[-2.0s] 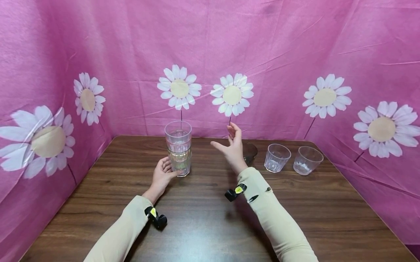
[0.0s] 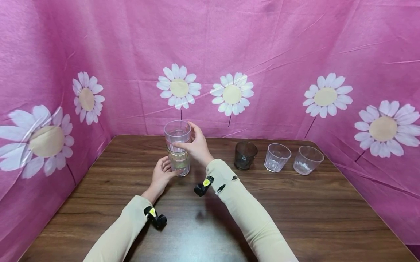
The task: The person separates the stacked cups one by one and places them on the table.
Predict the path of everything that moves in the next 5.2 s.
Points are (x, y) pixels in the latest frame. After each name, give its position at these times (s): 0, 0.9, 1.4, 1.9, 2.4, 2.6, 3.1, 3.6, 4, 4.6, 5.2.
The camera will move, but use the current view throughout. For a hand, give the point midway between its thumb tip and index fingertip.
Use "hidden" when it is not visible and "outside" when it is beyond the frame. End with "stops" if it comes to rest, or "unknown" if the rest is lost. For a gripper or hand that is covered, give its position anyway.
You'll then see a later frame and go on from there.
clear plastic cup: (178, 135) (178, 135) (178, 135) (178, 135) (178, 135) (179, 132) (178, 132) (180, 127) (182, 124) (198, 120) (214, 132)
right hand: (184, 132) (183, 132) (183, 132) (183, 133) (183, 133) (184, 130) (184, 130) (186, 125) (189, 120) (204, 118) (221, 128)

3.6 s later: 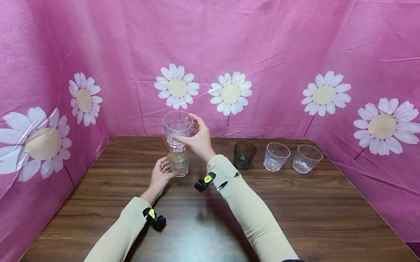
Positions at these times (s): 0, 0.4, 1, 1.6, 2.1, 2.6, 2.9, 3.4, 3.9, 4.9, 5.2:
clear plastic cup: (178, 127) (180, 124) (194, 121) (211, 132) (212, 144) (209, 152) (208, 155) (208, 155) (208, 156) (211, 154) (211, 154)
right hand: (184, 125) (186, 120) (202, 118) (219, 127) (219, 141) (215, 149) (214, 152) (215, 153) (215, 153) (216, 142) (210, 135)

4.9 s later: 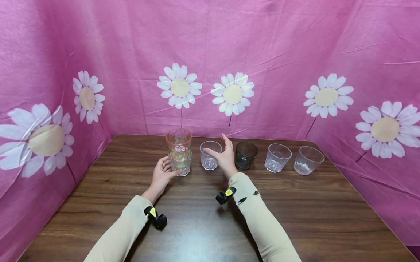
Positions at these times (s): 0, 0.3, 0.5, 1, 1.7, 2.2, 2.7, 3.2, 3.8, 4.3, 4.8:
pink translucent cup: (178, 142) (178, 142) (178, 142) (178, 142) (179, 142) (179, 142) (179, 142) (179, 142) (179, 139) (182, 136) (187, 133)
right hand: (218, 142) (212, 135) (205, 133) (189, 133) (184, 138) (184, 138) (184, 138) (184, 139) (185, 136) (187, 132) (194, 130)

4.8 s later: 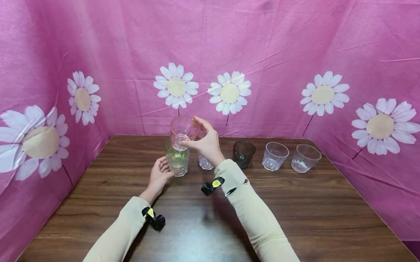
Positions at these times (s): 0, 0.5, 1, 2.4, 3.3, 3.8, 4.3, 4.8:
pink translucent cup: (184, 132) (197, 135) (210, 147) (247, 170) (283, 175) (307, 177) (321, 179) (324, 180)
right hand: (191, 129) (203, 133) (216, 145) (254, 169) (292, 173) (317, 175) (335, 177) (339, 179)

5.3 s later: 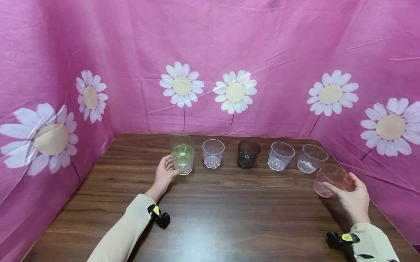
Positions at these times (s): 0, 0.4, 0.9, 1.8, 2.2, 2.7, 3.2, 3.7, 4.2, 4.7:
right hand: (345, 179) (348, 180) (349, 168) (281, 157) (259, 157) (231, 159) (208, 157) (196, 149) (190, 145) (188, 146)

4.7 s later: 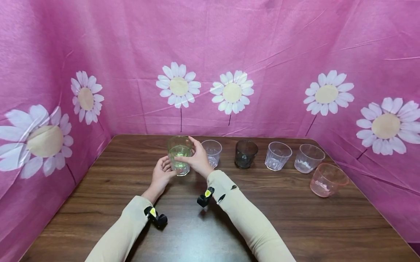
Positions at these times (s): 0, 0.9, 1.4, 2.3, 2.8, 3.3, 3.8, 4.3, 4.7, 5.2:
green translucent cup: (180, 151) (180, 149) (183, 143) (194, 152) (205, 161) (222, 171) (244, 176) (265, 178) (279, 178) (289, 177)
right hand: (185, 147) (185, 143) (188, 139) (201, 148) (211, 158) (229, 169) (252, 174) (273, 176) (289, 176) (299, 175)

